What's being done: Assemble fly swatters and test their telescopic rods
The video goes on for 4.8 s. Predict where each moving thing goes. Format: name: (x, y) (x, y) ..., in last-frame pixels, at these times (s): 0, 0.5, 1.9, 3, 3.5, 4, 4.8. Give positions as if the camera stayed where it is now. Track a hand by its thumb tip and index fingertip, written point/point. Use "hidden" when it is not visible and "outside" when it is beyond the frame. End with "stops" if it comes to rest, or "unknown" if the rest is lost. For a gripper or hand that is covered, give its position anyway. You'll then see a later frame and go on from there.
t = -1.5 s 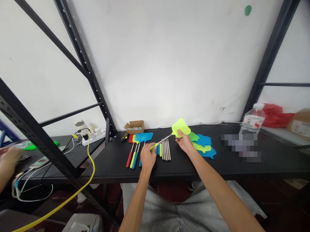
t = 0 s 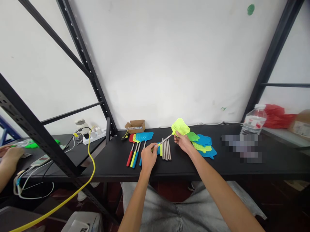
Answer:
yellow fly swatter head: (180, 127) (187, 125) (184, 126) (182, 126) (181, 127) (182, 127) (153, 122)
telescopic rod with yellow handle: (162, 142) (168, 141) (163, 143) (164, 144) (165, 144) (164, 145) (150, 141)
left hand: (156, 146)/(158, 145) (159, 146)/(160, 152) (159, 148)/(158, 149) (162, 149)/(161, 150) (164, 149)/(162, 148) (164, 149)/(163, 148) (151, 147)/(150, 141)
right hand: (176, 133)/(176, 132) (184, 128)/(184, 131) (179, 130)/(180, 133) (178, 131)/(179, 134) (178, 131)/(179, 134) (178, 131)/(179, 134) (172, 135)/(170, 139)

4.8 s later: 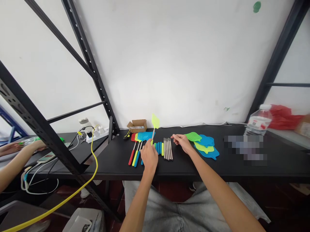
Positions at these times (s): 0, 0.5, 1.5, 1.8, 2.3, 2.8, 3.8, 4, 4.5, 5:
yellow fly swatter head: (155, 121) (152, 132) stops
silver telescopic rod: (171, 149) (171, 149) (171, 149) (172, 151) (174, 151) (175, 147) (184, 140) stops
left hand: (153, 146)/(152, 140) (150, 152)/(150, 145) (167, 151)/(163, 144) (167, 152)/(165, 147) (167, 152)/(167, 148) (160, 148)/(160, 144) (159, 149)/(158, 145) stops
right hand: (174, 135)/(172, 138) (174, 134)/(172, 138) (168, 142)/(166, 140) (166, 147)/(163, 144) (170, 145)/(166, 143) (173, 141)/(174, 139) (184, 130)/(182, 135) stops

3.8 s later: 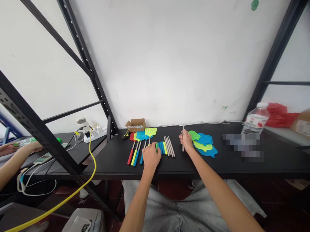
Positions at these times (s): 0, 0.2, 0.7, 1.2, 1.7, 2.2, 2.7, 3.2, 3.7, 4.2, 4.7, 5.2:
silver telescopic rod: (183, 139) (184, 139) (184, 139) (184, 138) (183, 138) (183, 138) (183, 138) (183, 138) (183, 138) (183, 138) (182, 137) (177, 134)
green handle grip: (157, 148) (157, 148) (157, 148) (157, 148) (157, 148) (157, 148) (157, 148) (157, 148) (157, 148) (157, 147) (157, 141) (160, 143)

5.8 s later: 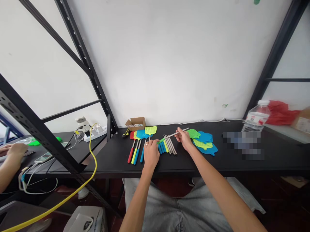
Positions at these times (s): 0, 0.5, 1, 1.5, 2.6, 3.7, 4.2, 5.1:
silver telescopic rod: (176, 133) (176, 133) (175, 134) (173, 136) (170, 135) (170, 137) (170, 135) (170, 138)
right hand: (179, 128)/(177, 133) (178, 128)/(176, 134) (176, 129)/(174, 135) (172, 132)/(171, 139) (175, 131)/(172, 132) (175, 131)/(178, 136) (174, 132)/(171, 133) (172, 134)/(175, 139)

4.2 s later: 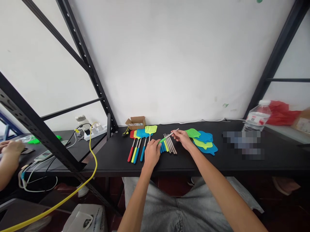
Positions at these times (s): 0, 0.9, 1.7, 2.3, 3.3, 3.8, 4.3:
green handle grip: (162, 140) (162, 143) (160, 146) (158, 145) stops
green fly swatter head: (192, 133) (192, 133) (192, 133) (192, 133) (187, 130) (194, 125) (187, 125)
right hand: (174, 131)/(171, 133) (172, 133)/(175, 138) (170, 135)/(172, 142) (171, 136)/(172, 140) (188, 132)/(190, 133) (199, 127)/(198, 131) (195, 125)/(193, 128)

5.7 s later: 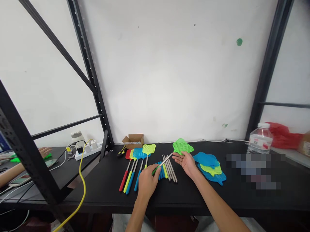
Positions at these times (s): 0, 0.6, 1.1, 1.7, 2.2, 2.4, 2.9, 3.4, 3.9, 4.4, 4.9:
silver telescopic rod: (166, 160) (165, 161) (165, 161) (165, 162) (165, 163) (165, 163) (164, 164) (166, 163) (165, 165) (153, 160) (119, 168)
green handle grip: (155, 170) (155, 171) (155, 172) (155, 173) (156, 173) (155, 174) (156, 173) (158, 173) (158, 174) (148, 167) hidden
green fly swatter head: (183, 146) (181, 147) (181, 147) (180, 148) (180, 149) (180, 149) (179, 150) (179, 150) (179, 153) (164, 147) (125, 156)
left hand: (159, 168)/(161, 166) (160, 168)/(161, 166) (159, 168)/(161, 169) (159, 169)/(160, 174) (159, 169)/(159, 177) (159, 169)/(159, 177) (160, 170)/(161, 167) (161, 170)/(162, 166) (161, 170)/(162, 166) (150, 166)/(150, 166) (119, 174)/(119, 171)
right hand: (180, 152)/(180, 152) (179, 152)/(180, 153) (179, 153)/(179, 154) (179, 154)/(180, 155) (178, 155)/(176, 155) (178, 155)/(175, 156) (177, 157)/(175, 158) (178, 153)/(178, 155) (177, 154)/(177, 154) (179, 153)/(175, 156) (179, 153)/(175, 157)

